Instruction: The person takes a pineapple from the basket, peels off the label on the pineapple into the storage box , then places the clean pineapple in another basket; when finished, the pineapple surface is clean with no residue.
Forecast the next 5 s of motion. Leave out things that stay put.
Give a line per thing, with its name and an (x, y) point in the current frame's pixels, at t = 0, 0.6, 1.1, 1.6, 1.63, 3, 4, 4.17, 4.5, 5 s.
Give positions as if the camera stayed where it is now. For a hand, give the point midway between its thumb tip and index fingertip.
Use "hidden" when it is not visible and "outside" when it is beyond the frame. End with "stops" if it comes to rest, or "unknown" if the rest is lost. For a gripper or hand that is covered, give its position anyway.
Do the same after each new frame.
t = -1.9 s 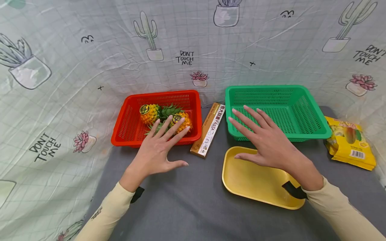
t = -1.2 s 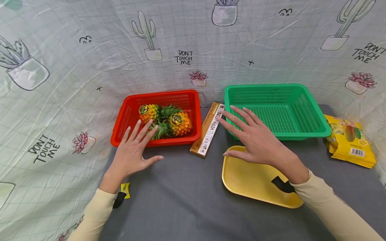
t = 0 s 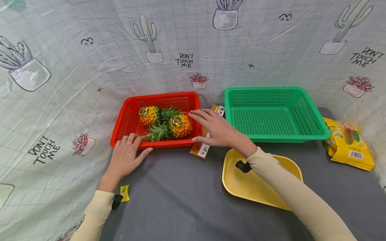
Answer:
right hand: (189, 127) (179, 123) (174, 124) (173, 127) (173, 127) (174, 127) (173, 123) (174, 121) (175, 121) (176, 127)

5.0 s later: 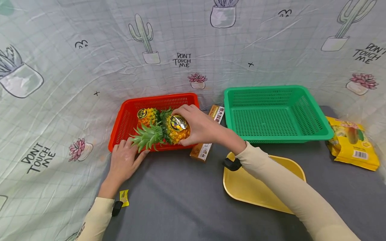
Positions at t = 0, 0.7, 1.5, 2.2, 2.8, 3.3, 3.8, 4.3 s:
orange-yellow pineapple with green crown: (171, 130) (177, 156) (178, 176) (176, 181) stops
round black and gold label: (179, 123) (185, 148) (185, 168) (183, 174) stops
left hand: (141, 152) (142, 150) (144, 150) (143, 150) (144, 149) (145, 148) (164, 164) (177, 181)
right hand: (174, 128) (180, 155) (180, 173) (179, 179) stops

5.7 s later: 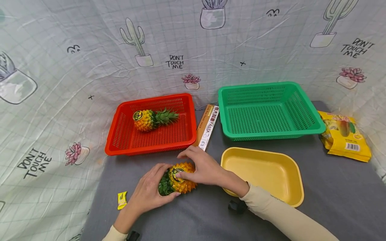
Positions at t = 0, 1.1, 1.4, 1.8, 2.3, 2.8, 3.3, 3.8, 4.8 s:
round black and gold label: (177, 175) (181, 175) (192, 172) (213, 160) (226, 167) (230, 172) (233, 173) (233, 173) hidden
right hand: (175, 168) (181, 171) (191, 167) (211, 158) (225, 163) (231, 169) (235, 168) (234, 168) (185, 172)

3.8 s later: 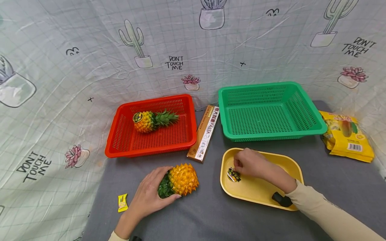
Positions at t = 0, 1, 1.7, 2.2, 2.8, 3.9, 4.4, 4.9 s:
right hand: (235, 170) (185, 174) (178, 178) (177, 181) (175, 182) stops

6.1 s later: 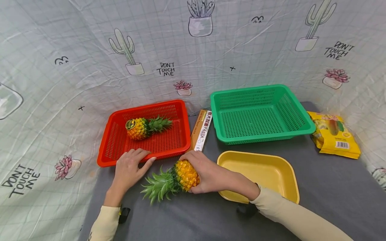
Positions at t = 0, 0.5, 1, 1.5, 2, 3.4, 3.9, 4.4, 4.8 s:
orange-yellow pineapple with green crown: (181, 177) (191, 161) (209, 143) (223, 116) (241, 103) (248, 110) stops
right hand: (183, 176) (194, 159) (211, 142) (227, 116) (245, 101) (254, 109) (249, 105) (226, 105) (206, 110)

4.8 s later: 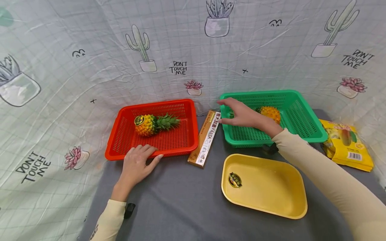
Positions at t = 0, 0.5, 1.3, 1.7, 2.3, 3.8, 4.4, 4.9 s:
right hand: (217, 111) (187, 115) (166, 116) (163, 121) (159, 123) (161, 125) stops

